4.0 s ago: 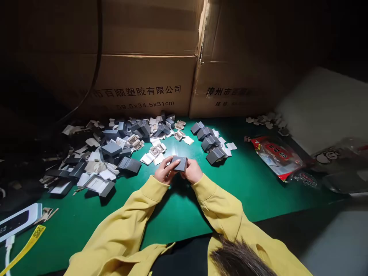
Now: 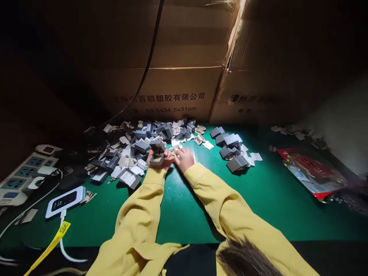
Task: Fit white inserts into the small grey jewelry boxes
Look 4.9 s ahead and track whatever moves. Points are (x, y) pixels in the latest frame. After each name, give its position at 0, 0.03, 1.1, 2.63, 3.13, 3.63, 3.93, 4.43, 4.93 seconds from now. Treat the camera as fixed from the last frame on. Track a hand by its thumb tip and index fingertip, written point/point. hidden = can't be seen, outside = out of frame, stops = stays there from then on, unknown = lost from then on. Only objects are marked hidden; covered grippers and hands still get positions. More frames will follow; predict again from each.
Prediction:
small grey hinged jewelry box: (157, 153) (159, 154) (201, 155) stops
left hand: (151, 145)/(166, 143) (155, 145)/(169, 144) (196, 150)/(202, 149) (201, 154)/(203, 152) (199, 151)/(202, 149) unknown
right hand: (175, 155)/(175, 156) (178, 154)/(178, 155) (206, 152)/(203, 154) (199, 158)/(202, 160) (198, 157)/(201, 158) (199, 157)/(200, 158) (202, 157)/(199, 155) (202, 157)/(202, 156) (201, 160)/(201, 160)

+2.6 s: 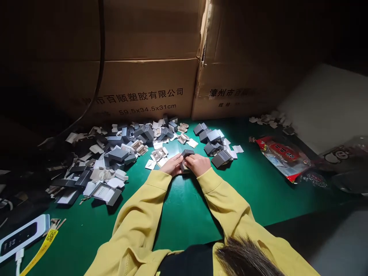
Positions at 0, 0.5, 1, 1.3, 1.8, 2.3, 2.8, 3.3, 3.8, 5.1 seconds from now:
small grey hinged jewelry box: (187, 160) (185, 158) (185, 158) (187, 157) (188, 158) (188, 159) (180, 160) (148, 155) (137, 154) (169, 158)
flat white liner insert: (163, 162) (163, 162) (163, 162) (163, 162) (163, 162) (163, 162) (163, 162) (163, 162) (163, 162) (185, 154)
right hand: (184, 161)/(187, 162) (182, 160)/(185, 161) (183, 160)/(185, 160) (186, 160)/(184, 158) (186, 160)/(186, 158) (185, 162)/(186, 162) (187, 163)/(181, 158) (178, 158)/(177, 161) (168, 150)/(167, 152) (187, 153)/(188, 151)

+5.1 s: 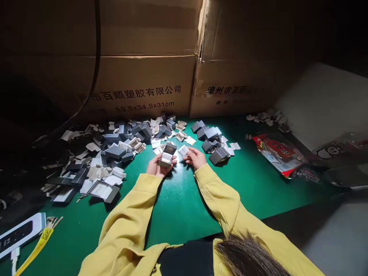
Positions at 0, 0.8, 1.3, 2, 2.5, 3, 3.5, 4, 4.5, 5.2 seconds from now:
small grey hinged jewelry box: (167, 156) (175, 158) (177, 159) (179, 161) (170, 156) (165, 153) (152, 148) (149, 147) (163, 151) (168, 153)
flat white liner insert: (183, 151) (175, 159) (177, 160) (178, 162) (170, 159) (164, 157) (153, 151) (149, 147) (163, 150) (168, 154)
white folded insert with flaps: (159, 150) (159, 150) (159, 150) (159, 150) (159, 150) (159, 150) (159, 150) (166, 153) (181, 157) (179, 153)
left hand: (164, 154)/(173, 154) (172, 158)/(175, 152) (173, 159)/(176, 152) (174, 161)/(182, 157) (166, 156)/(173, 152) (161, 154)/(166, 147) (149, 150)/(157, 145) (143, 149)/(153, 145) (157, 152)/(169, 149) (163, 152)/(170, 150)
right hand: (185, 150)/(186, 149) (184, 152)/(181, 153) (182, 153)/(178, 153) (185, 153)/(184, 151) (184, 154)/(184, 145) (170, 166)/(168, 158) (175, 150)/(174, 143) (169, 155)/(168, 142) (182, 161)/(184, 146) (181, 155)/(188, 147)

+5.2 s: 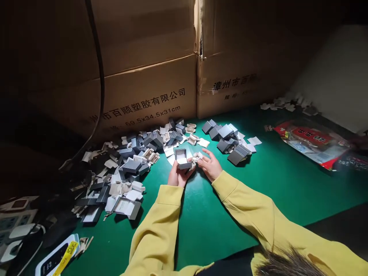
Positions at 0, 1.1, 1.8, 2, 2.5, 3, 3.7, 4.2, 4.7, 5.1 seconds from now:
small grey hinged jewelry box: (183, 159) (183, 157) (184, 160) (185, 160) (185, 160) (187, 160) (179, 160) (188, 161) (189, 167) (185, 163)
flat white liner insert: (182, 160) (183, 160) (183, 162) (184, 162) (184, 163) (187, 163) (179, 162) (189, 162) (190, 167) hidden
white folded insert with flaps: (197, 159) (192, 156) (194, 161) (193, 161) (194, 161) (196, 163) (194, 162) (203, 154) (206, 158) (190, 168)
left hand: (177, 159)/(184, 156) (177, 159)/(183, 154) (180, 158)/(184, 155) (181, 158)/(184, 155) (181, 159)/(184, 157) (184, 160)/(186, 157) (173, 159)/(182, 156) (186, 161)/(185, 157) (185, 166)/(181, 162) (183, 167)/(184, 161)
right hand: (197, 160)/(202, 150) (193, 164)/(193, 156) (197, 165)/(193, 154) (196, 166)/(192, 156) (194, 167)/(192, 156) (196, 167)/(193, 158) (195, 168)/(193, 157) (200, 154)/(200, 150) (196, 160)/(198, 154) (191, 172)/(189, 161)

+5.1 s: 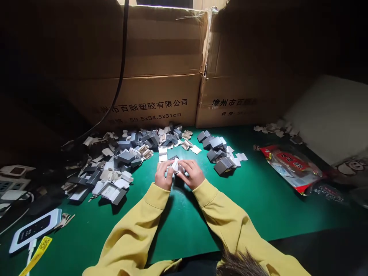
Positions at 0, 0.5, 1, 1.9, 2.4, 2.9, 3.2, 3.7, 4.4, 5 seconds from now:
white folded insert with flaps: (175, 166) (173, 167) (174, 166) (175, 166) (179, 164) (180, 172) (180, 170) (184, 174) (182, 172) (196, 162)
left hand: (172, 166)/(174, 161) (172, 166)/(169, 158) (174, 167)/(170, 160) (175, 169)/(169, 161) (176, 169)/(175, 165) (178, 173)/(175, 169) (176, 170)/(173, 163) (182, 174)/(180, 166) (181, 173)/(179, 162) (175, 171)/(171, 153)
right hand: (178, 172)/(178, 162) (177, 174)/(175, 165) (178, 172)/(176, 162) (181, 170)/(177, 163) (183, 171)/(182, 160) (181, 180)/(180, 168) (181, 181)/(183, 166) (186, 180)/(186, 167) (185, 180)/(183, 168) (196, 168)/(197, 159)

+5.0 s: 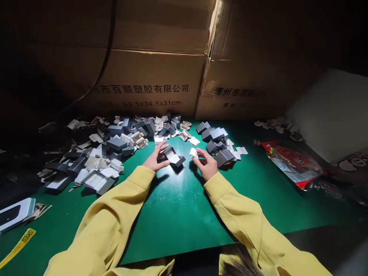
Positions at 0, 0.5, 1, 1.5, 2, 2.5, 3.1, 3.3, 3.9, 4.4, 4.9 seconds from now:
small grey hinged jewelry box: (173, 158) (179, 164) (176, 165) (171, 158) stops
flat white liner insert: (174, 159) (179, 165) (177, 166) hidden hidden hidden hidden hidden hidden hidden hidden
white folded insert with flaps: (194, 153) (186, 147) (183, 150) (176, 155) (177, 156) (178, 155) (178, 158) stops
left hand: (171, 161)/(167, 142) (175, 169)/(176, 150) (173, 172)/(174, 157) (173, 165)/(170, 147) (173, 165)/(170, 147) (175, 164)/(172, 150) stops
right hand: (194, 159)/(195, 150) (185, 150)/(187, 143) (185, 156)/(186, 147) (179, 161)/(182, 143) (177, 163)/(176, 150) (176, 161)/(176, 149) (178, 166)/(178, 158) (178, 166)/(178, 162) (182, 166)/(181, 166) (176, 166)/(175, 158) (179, 165)/(175, 161)

